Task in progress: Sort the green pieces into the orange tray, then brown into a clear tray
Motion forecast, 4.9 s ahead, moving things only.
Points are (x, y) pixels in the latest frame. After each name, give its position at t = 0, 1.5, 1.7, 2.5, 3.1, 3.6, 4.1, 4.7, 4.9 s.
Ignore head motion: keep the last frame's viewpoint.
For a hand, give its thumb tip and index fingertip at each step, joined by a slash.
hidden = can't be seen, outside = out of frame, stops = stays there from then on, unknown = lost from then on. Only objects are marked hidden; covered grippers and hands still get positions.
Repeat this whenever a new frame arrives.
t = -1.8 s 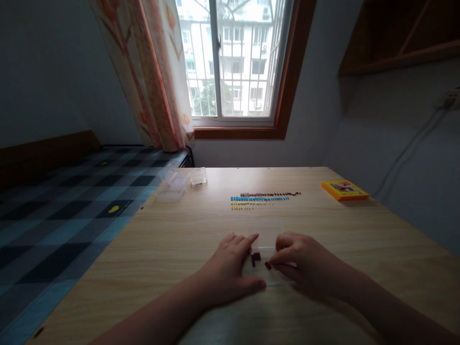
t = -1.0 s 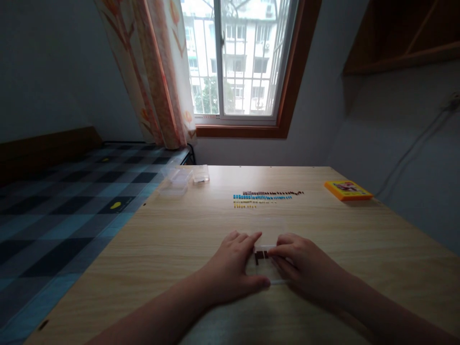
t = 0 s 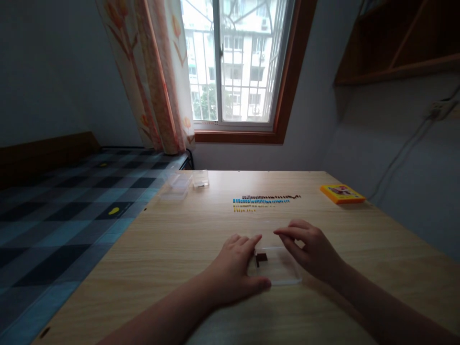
small brown piece: (243, 197) (238, 195) (238, 196) (271, 263) (268, 274) (267, 268) (267, 267) (264, 264) (262, 264)
right hand: (283, 236)/(274, 237) (238, 192)/(239, 187) (235, 192)/(236, 187) (275, 265)/(272, 270) (275, 259)/(278, 270) (272, 265)/(277, 281) (272, 260)/(271, 276) (269, 263)/(277, 275) (270, 263)/(279, 277)

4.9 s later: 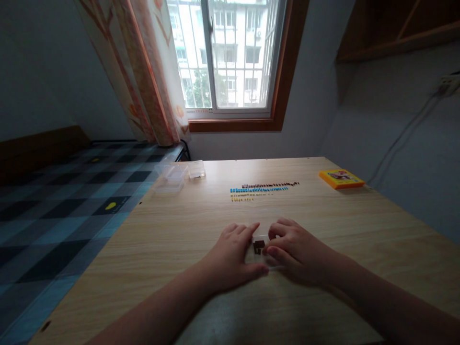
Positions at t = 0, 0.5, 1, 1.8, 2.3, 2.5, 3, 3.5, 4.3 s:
right hand: (266, 251)/(276, 263) (265, 253)/(272, 262) (265, 255)/(273, 266) (264, 254)/(270, 266) (276, 210)/(273, 215) (261, 191)/(258, 192) (242, 184)/(243, 187) (242, 180)/(242, 175) (236, 180)/(237, 176)

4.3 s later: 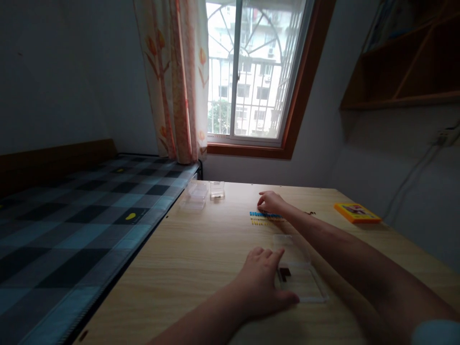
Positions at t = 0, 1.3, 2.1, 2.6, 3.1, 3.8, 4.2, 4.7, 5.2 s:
small brown piece: (259, 209) (303, 278) (290, 275) (291, 276) (290, 276) (290, 276) hidden hidden hidden
left hand: (301, 308)/(284, 250) (298, 303)/(287, 249) (299, 303)/(288, 250) (298, 302)/(287, 250) (298, 301)/(287, 249) (298, 300)/(287, 250) (295, 300)/(285, 249) (297, 303)/(284, 249) (300, 306)/(284, 250)
right hand: (256, 202)/(256, 198) (310, 283)/(308, 290) (298, 281)/(297, 289) (300, 278)/(304, 288) (298, 277)/(306, 290) (298, 272)/(302, 283) (306, 255)/(299, 258) (272, 202)/(272, 204) (263, 206)/(265, 203)

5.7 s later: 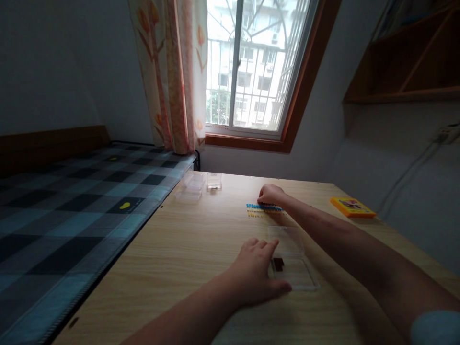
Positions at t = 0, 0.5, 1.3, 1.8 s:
small brown piece: (259, 201) (281, 229) (292, 267) (288, 262)
right hand: (259, 200)/(262, 197) (280, 229)/(280, 232) (298, 264)/(297, 272) (296, 266)/(296, 275)

